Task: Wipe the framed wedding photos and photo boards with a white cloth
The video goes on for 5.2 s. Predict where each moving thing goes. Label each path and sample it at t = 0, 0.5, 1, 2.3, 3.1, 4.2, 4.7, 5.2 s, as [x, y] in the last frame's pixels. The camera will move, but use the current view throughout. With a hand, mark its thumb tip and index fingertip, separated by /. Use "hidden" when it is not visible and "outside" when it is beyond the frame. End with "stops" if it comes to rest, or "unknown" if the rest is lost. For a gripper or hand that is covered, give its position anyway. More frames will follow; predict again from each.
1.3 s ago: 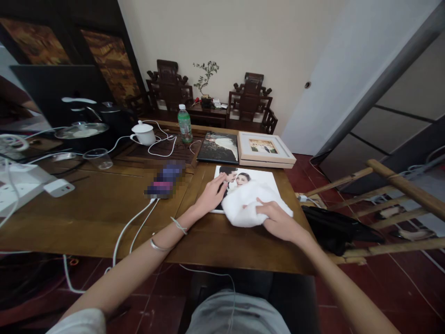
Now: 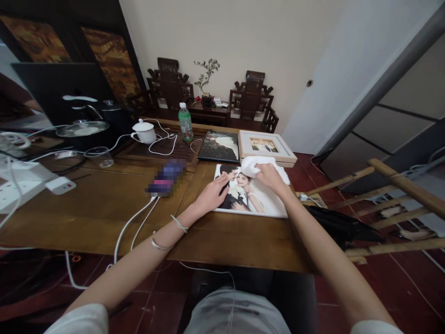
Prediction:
white cloth: [261, 168] [279, 206] [269, 173] [242, 176] [268, 179] [278, 186] [275, 192] [269, 182]
left hand: [229, 187]/[233, 177] [229, 187]/[234, 178] [229, 187]/[233, 178] [223, 176]/[227, 166] [231, 187]/[234, 178] [229, 188]/[233, 177] stops
right hand: [261, 174]/[254, 172] [289, 233]/[270, 224] [271, 180]/[264, 182] [240, 190]/[232, 191] [268, 188]/[260, 187] [282, 205]/[272, 201] [274, 212]/[267, 211] [267, 198]/[259, 194]

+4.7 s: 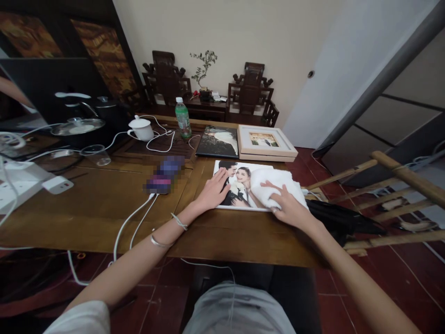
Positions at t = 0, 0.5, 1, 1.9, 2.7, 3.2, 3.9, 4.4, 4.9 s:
white cloth: [275, 187] [269, 177] [271, 191] [268, 201] [247, 194] [241, 163] [267, 167] [279, 204] [254, 174]
right hand: [275, 208]/[268, 207] [267, 194]/[259, 189] [275, 210]/[264, 208] [275, 225]/[264, 226] [255, 214]/[242, 216] [239, 168]/[235, 171] [263, 166]/[261, 170] [281, 221]/[274, 223] [248, 183]/[239, 179]

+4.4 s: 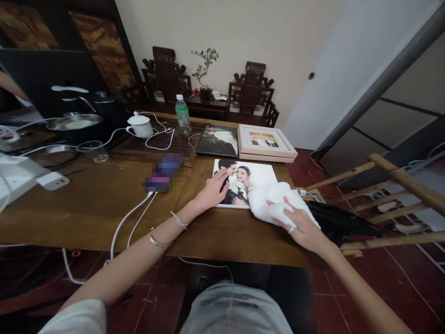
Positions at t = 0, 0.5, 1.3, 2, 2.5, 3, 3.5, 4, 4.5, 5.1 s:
white cloth: [278, 204] [254, 173] [273, 183] [252, 183] [316, 191] [295, 211] [339, 177] [281, 196] [277, 191] [273, 188]
white wedding photo board with wooden stand: [248, 184] [248, 184] [248, 184] [248, 182] [278, 157] [267, 178] [246, 185] [244, 191] [243, 188] [244, 187]
left hand: [229, 184]/[232, 173] [227, 180]/[229, 169] [227, 181]/[230, 170] [202, 160]/[206, 149] [236, 182]/[239, 187] [225, 172]/[228, 170] [214, 167]/[218, 169] [216, 168]/[217, 173] [217, 180]/[210, 176] [228, 186]/[226, 173]
right hand: [280, 222]/[273, 223] [248, 183]/[238, 179] [266, 196]/[257, 189] [240, 198]/[233, 200] [287, 175]/[302, 168] [328, 187]/[305, 172] [335, 182]/[355, 177] [287, 219]/[275, 222] [281, 216]/[267, 214] [276, 208]/[261, 204]

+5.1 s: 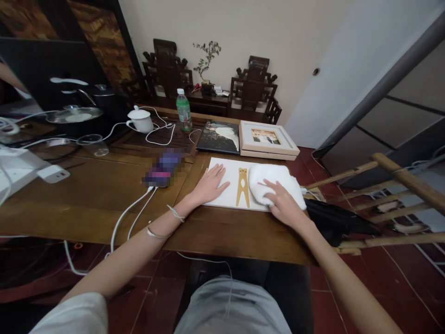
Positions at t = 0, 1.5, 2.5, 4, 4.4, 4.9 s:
white cloth: [274, 185] [273, 186] [275, 185] [269, 175] [272, 187] [271, 181]
right hand: [276, 206]/[261, 201] [273, 207]/[261, 203] [270, 200]/[263, 200] [264, 182]/[263, 185] [269, 201]/[263, 201] [268, 189]/[272, 197]

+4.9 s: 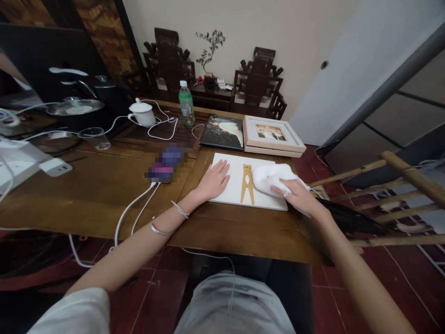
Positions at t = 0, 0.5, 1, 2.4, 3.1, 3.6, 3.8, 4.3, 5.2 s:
white cloth: [277, 179] [282, 192] [280, 175] [255, 169] [252, 164] [251, 189] [251, 184] [242, 168] [230, 154]
left hand: [229, 176]/[230, 166] [229, 176]/[231, 166] [229, 176]/[231, 166] [227, 173]/[230, 164] [225, 173]/[229, 164] [225, 174]/[230, 164] [225, 173]/[230, 164] [219, 161]/[225, 155] [227, 174]/[232, 170]
right hand: [273, 187]/[277, 195] [275, 207]/[271, 209] [273, 175]/[275, 183] [247, 181]/[236, 177] [241, 174]/[235, 171] [252, 206]/[245, 211] [248, 196]/[245, 200] [239, 186]/[225, 181] [226, 158]/[217, 157]

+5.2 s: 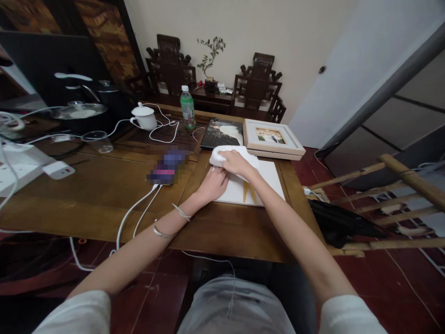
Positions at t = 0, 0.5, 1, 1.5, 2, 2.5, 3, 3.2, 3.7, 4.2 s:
white cloth: [231, 157] [272, 162] [285, 201] [272, 162] [284, 199] [269, 163] [282, 198] [281, 197] [256, 166] [256, 196]
right hand: [226, 161]/[218, 159] [270, 163]/[262, 163] [299, 224]/[283, 224] [273, 168]/[267, 168] [298, 219]/[285, 222] [273, 168]/[267, 168] [293, 218]/[280, 219] [296, 212]/[281, 211] [252, 178]/[242, 175] [262, 221]/[240, 222]

